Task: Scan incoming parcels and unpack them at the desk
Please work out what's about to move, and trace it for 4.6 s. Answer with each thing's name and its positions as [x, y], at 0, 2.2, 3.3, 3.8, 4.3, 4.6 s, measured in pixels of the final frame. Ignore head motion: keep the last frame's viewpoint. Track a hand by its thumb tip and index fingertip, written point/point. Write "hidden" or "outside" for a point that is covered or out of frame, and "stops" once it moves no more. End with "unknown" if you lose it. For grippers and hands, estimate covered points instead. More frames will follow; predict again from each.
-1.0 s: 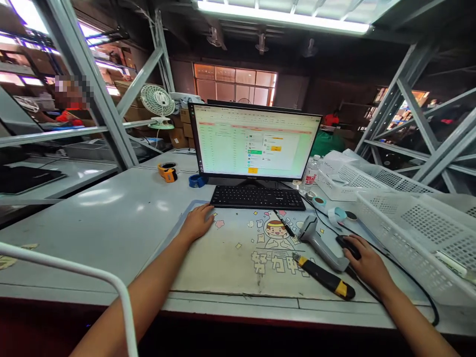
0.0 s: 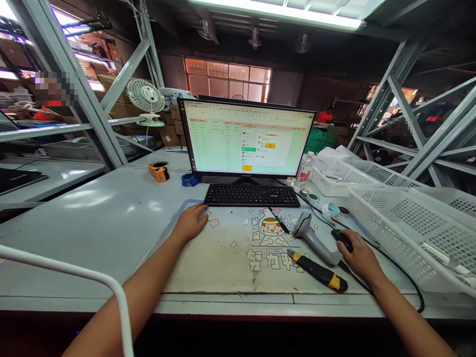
grey barcode scanner: [312, 236] [312, 236] [312, 236] [312, 236] [309, 232] [303, 249]
black computer mouse: [342, 239] hidden hidden [344, 241] [348, 248] [348, 248]

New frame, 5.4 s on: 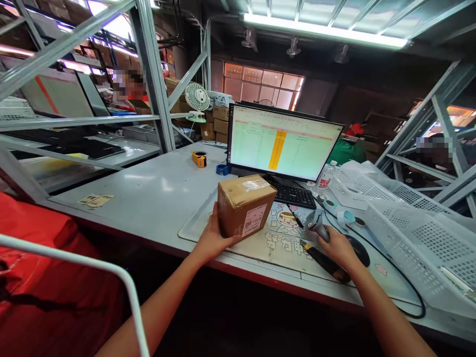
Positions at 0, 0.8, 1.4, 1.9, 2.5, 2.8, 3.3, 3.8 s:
black and yellow utility knife: [326, 263] [326, 263] [326, 263] [326, 263] [317, 256] [312, 253] [306, 248] [315, 248]
brown cardboard box with 'beauty' print: [246, 206] [244, 208] [237, 203] [244, 214] [245, 214] [245, 216] [243, 216] [247, 218]
left hand: [240, 235]/[214, 200] [237, 237]/[213, 204] [225, 224]/[206, 193] [234, 221]/[220, 191] [232, 225]/[225, 202] [231, 224]/[224, 202] [231, 225]/[224, 204] [232, 228]/[230, 208]
right hand: [316, 236]/[319, 228] [294, 205]/[297, 203] [290, 217]/[293, 211] [298, 227]/[298, 223] [288, 210]/[290, 205] [282, 210]/[283, 208] [297, 239]/[295, 233] [304, 226]/[300, 229]

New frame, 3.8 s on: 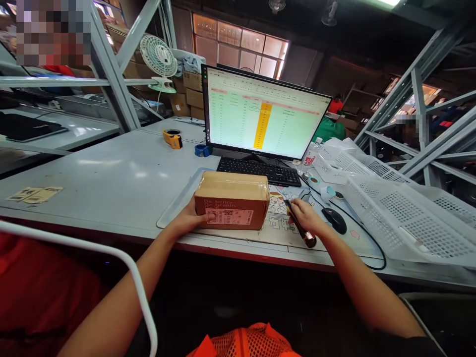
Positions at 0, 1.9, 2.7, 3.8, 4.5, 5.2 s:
black and yellow utility knife: [300, 224] [301, 199] [315, 215] [310, 222] [287, 224] [287, 224]
brown cardboard box with 'beauty' print: [232, 201] [248, 197] [247, 202] [224, 205] [228, 207] [228, 206]
left hand: [217, 214]/[213, 193] [239, 220]/[212, 186] [224, 219]/[214, 185] [200, 220]/[198, 180] [233, 204]/[225, 196] [232, 180]/[221, 186]
right hand: [290, 204]/[286, 208] [281, 177]/[276, 181] [286, 193]/[279, 197] [297, 213]/[300, 216] [235, 185]/[236, 177] [227, 166]/[238, 178]

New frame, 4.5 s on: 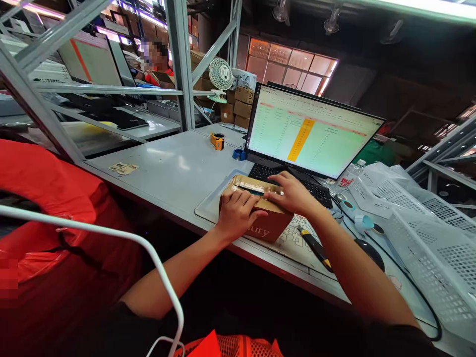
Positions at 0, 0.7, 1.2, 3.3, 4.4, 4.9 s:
blue bubble wrap bag: hidden [273, 196] [273, 196] [302, 256] [248, 204] hidden
white product box: hidden hidden hidden hidden [290, 229] [278, 222]
left hand: [265, 208]/[259, 199] [269, 186]/[256, 189] [254, 203]/[263, 191] [259, 236]/[258, 225] [223, 197]/[218, 191] [276, 214]/[265, 197]
right hand: [269, 191]/[271, 184] [263, 173]/[270, 185] [265, 171]/[269, 181] [335, 287]/[341, 247] [301, 237]/[307, 212] unknown

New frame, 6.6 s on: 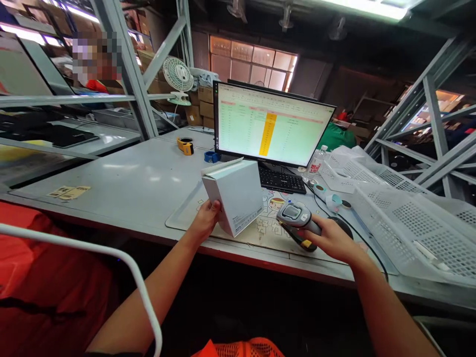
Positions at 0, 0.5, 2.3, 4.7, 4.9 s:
grey barcode scanner: [299, 217] [302, 198] [312, 207] [312, 207] [309, 207]
white product box: [234, 195] [214, 197] hidden hidden hidden
left hand: [219, 200]/[228, 200] [209, 212]/[207, 209] unknown
right hand: [299, 229]/[299, 227] [299, 201]/[310, 191] unknown

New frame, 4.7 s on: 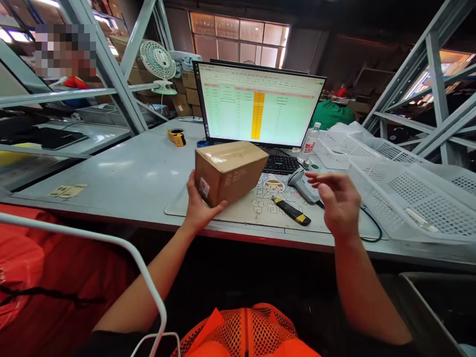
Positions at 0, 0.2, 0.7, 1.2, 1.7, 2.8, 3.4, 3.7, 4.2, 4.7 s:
grey barcode scanner: [303, 185] [301, 186] [301, 173] [276, 156] [294, 165] [280, 181] stops
black and yellow utility knife: [291, 210] [291, 210] [291, 210] [291, 210] [291, 210] [291, 210] [279, 205] [276, 195] [267, 194] [274, 209]
brown cardboard box with round red stamp: hidden [238, 185] [254, 203] [254, 206] [232, 189] [223, 186] [224, 185] [222, 191] [222, 192] [208, 185]
right hand: [321, 189]/[318, 184] [306, 188]/[308, 179] [298, 180]/[303, 182] [302, 160]/[312, 161] [300, 176]/[304, 175] [279, 173]/[280, 167] [280, 207]/[280, 199] [270, 181]/[266, 185] [257, 176]/[260, 185] [268, 188]/[268, 194]

